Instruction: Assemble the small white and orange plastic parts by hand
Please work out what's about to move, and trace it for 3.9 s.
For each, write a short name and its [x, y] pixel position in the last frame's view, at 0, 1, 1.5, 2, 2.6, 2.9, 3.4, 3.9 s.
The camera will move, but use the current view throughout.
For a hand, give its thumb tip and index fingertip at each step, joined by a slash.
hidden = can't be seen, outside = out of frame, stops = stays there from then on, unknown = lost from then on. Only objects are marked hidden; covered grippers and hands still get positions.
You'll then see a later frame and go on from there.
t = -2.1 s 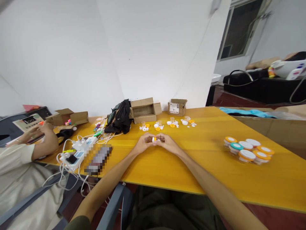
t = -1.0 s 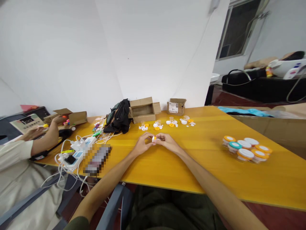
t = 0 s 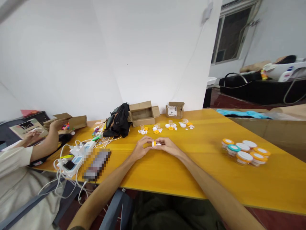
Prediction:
left hand: [155, 147]/[155, 142] [155, 149]/[155, 139] [153, 148]/[155, 143] [155, 149]/[153, 139] [151, 141]/[151, 144] [152, 145]/[151, 143] [151, 138]/[152, 145] [150, 137]/[152, 145]

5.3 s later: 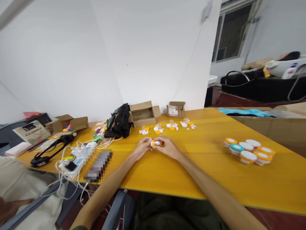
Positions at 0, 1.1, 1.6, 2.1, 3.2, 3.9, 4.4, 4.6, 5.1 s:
white and orange plastic assembly with clear cup: [154, 143] [155, 143] [155, 143] [147, 132] [220, 144] [224, 145] stops
orange round plastic cap: [147, 129] [147, 129] [147, 129] [147, 129] [147, 129] [147, 129] [147, 131] [148, 134] [152, 141]
left hand: [152, 139]/[152, 140] [153, 143]/[152, 140] [154, 142]/[153, 142] [149, 135]/[146, 132] [218, 156]/[214, 138] [144, 130]/[144, 126] [149, 132]/[149, 131] [150, 137]/[150, 136] [154, 142]/[155, 140]
right hand: [153, 146]/[153, 144] [154, 146]/[153, 144] [154, 146]/[153, 144] [152, 150]/[154, 142] [147, 152]/[148, 151] [161, 142]/[161, 143] [161, 142]/[162, 144] [162, 142]/[162, 144] [161, 143]/[158, 143]

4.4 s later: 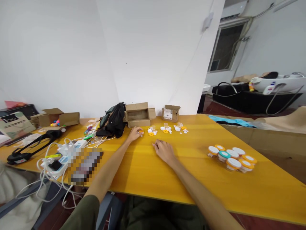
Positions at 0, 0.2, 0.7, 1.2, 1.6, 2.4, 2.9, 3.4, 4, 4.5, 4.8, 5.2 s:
white round plastic disc: hidden hidden hidden [138, 147] [138, 147] [138, 147] [138, 148] [147, 146] [154, 142] [149, 148] stops
orange round plastic cap: [141, 132] [142, 135] [145, 142] stops
left hand: [143, 134]/[142, 132] [143, 138]/[144, 137] [147, 143]/[148, 142] [142, 139]/[145, 137] [142, 139]/[145, 136] [139, 142]/[139, 142] [139, 143]/[139, 143] [141, 142]/[141, 143] [151, 151]/[150, 149] [142, 140]/[143, 141] [144, 143]/[144, 143] [142, 143]/[143, 144]
right hand: [154, 144]/[154, 146] [154, 144]/[154, 146] [153, 145]/[150, 145] [150, 146]/[145, 144] [144, 148]/[140, 145] [143, 147]/[140, 144] [141, 151]/[137, 150] [148, 146]/[147, 149] [155, 142]/[154, 143] [150, 149]/[148, 147] [149, 151]/[146, 151] [150, 151]/[146, 151]

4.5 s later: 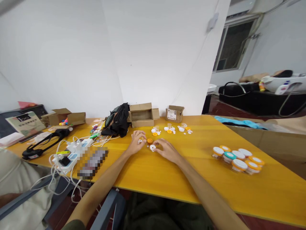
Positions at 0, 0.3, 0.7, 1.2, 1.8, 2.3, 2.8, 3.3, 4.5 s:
left hand: [145, 140]/[146, 140] [147, 142]/[148, 143] [145, 143]/[147, 144] [144, 144]/[146, 144] [149, 148]/[150, 149] [149, 147]/[149, 148] [152, 141]/[153, 142] [141, 142]/[140, 140] [144, 148]/[143, 146]
right hand: [154, 149]/[152, 147] [153, 151]/[150, 150] [153, 151]/[150, 150] [154, 149]/[152, 146] [155, 146]/[154, 146] [155, 145]/[153, 146] [151, 142]/[152, 143] [156, 142]/[155, 143] [156, 146]/[155, 147]

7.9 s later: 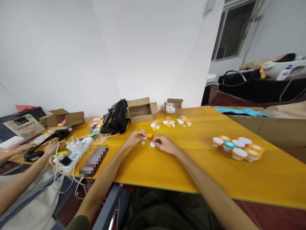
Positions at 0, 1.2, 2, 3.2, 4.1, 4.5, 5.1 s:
left hand: [148, 139]/[146, 139] [154, 143]/[154, 145] [153, 144]/[153, 145] [145, 139]/[147, 140] [146, 140]/[148, 141] [144, 139]/[146, 143] [152, 141]/[153, 145]

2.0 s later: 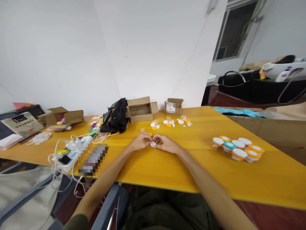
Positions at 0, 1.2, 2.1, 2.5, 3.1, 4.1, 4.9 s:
left hand: [152, 144]/[153, 144] [144, 139]/[147, 140] [145, 139]/[147, 140] [144, 138]/[146, 142] [152, 140]/[152, 144] stops
right hand: [152, 146]/[152, 143] [159, 143]/[152, 142] [152, 146]/[150, 143] stops

